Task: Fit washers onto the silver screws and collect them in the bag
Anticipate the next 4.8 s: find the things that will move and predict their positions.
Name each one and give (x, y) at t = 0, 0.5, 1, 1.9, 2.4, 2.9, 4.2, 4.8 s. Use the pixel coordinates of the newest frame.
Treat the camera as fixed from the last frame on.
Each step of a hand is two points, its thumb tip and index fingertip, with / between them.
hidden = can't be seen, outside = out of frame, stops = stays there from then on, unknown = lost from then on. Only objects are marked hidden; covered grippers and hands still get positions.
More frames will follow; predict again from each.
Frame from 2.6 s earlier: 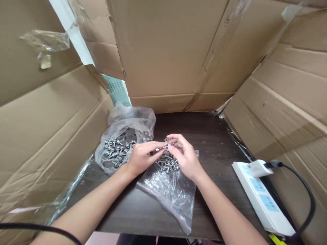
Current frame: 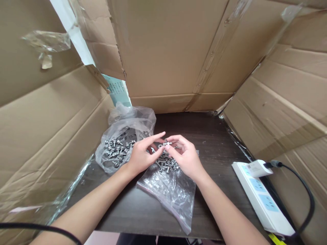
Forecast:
left hand: (162, 147)/(164, 133) (162, 149)/(167, 135) (163, 148)/(167, 135) (163, 148)/(168, 135) (163, 147)/(167, 136) (163, 147)/(167, 137) (164, 149)/(168, 146) (165, 149)/(168, 147)
right hand: (165, 146)/(166, 142) (167, 146)/(165, 141) (166, 146)/(166, 139) (170, 145)/(167, 139) (169, 148)/(166, 138) (171, 149)/(169, 135) (171, 145)/(166, 139) (170, 144)/(166, 139)

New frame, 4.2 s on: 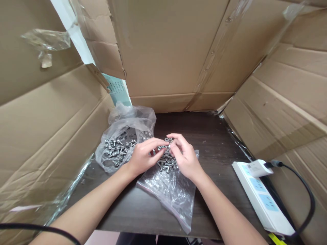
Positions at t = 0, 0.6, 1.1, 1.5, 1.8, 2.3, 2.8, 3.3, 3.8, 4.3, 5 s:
silver screw with washer and nut: (166, 146) (166, 147) (166, 147) (166, 147) (166, 147) (166, 147) (167, 147) (166, 146) (159, 144) hidden hidden
left hand: (164, 148)/(168, 146) (164, 149)/(168, 147) (164, 149)/(168, 147) (164, 148)/(167, 144) (163, 149)/(167, 139) (164, 149)/(167, 139) (164, 149)/(167, 139) (163, 148)/(166, 138) (156, 144)/(162, 141) (128, 137)/(125, 139) (162, 152)/(161, 150)
right hand: (170, 144)/(166, 138) (170, 144)/(165, 139) (169, 145)/(165, 139) (170, 144)/(164, 139) (171, 144)/(164, 139) (170, 145)/(164, 140) (169, 146)/(163, 139) (170, 145)/(163, 140) (169, 143)/(166, 135) (174, 140)/(173, 130) (172, 148)/(165, 147)

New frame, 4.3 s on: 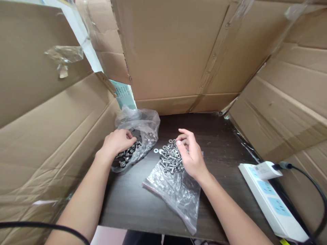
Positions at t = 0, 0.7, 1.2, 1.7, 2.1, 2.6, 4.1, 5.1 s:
silver screw: hidden hidden (165, 152) (162, 147) (167, 147) (168, 147) (162, 143) (167, 145)
left hand: (133, 139)/(131, 140) (167, 154)/(165, 151) (164, 154)/(165, 152) (162, 147)/(163, 150) (167, 150)/(169, 147) (168, 149)/(169, 145) (160, 143)/(166, 140) (166, 147)/(168, 142)
right hand: (178, 141)/(177, 131) (176, 149)/(169, 148) (174, 150)/(169, 150) (171, 151)/(168, 152) (175, 145)/(172, 147) (174, 145)/(170, 143) (170, 154)/(167, 156) (174, 144)/(171, 145)

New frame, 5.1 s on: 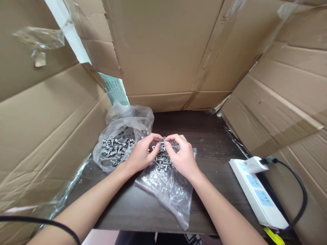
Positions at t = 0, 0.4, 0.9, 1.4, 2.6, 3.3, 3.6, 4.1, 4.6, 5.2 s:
left hand: (159, 145)/(162, 140) (159, 145)/(162, 136) (157, 144)/(162, 134) (158, 143)/(163, 133) (156, 143)/(162, 132) (156, 143)/(162, 132) (160, 147)/(165, 135) (161, 146)/(164, 140) (161, 146)/(164, 140) (159, 144)/(162, 137)
right hand: (167, 141)/(165, 142) (165, 144)/(164, 144) (163, 146)/(158, 144) (163, 147)/(158, 145) (166, 149)/(161, 144) (163, 149)/(160, 148) (165, 149)/(166, 153) (165, 149)/(166, 151) (165, 145)/(167, 151) (171, 148)/(165, 149)

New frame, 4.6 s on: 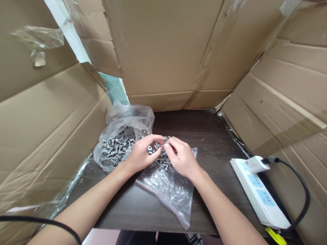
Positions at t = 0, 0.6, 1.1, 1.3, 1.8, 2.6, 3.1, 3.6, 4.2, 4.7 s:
right hand: (166, 144)/(167, 151) (171, 148)/(166, 148) (171, 144)/(164, 142) (167, 144)/(164, 143) (168, 143)/(167, 150) (168, 141)/(168, 151) (167, 141)/(166, 148) (165, 146)/(166, 131) (164, 146)/(163, 135) (163, 149)/(161, 135)

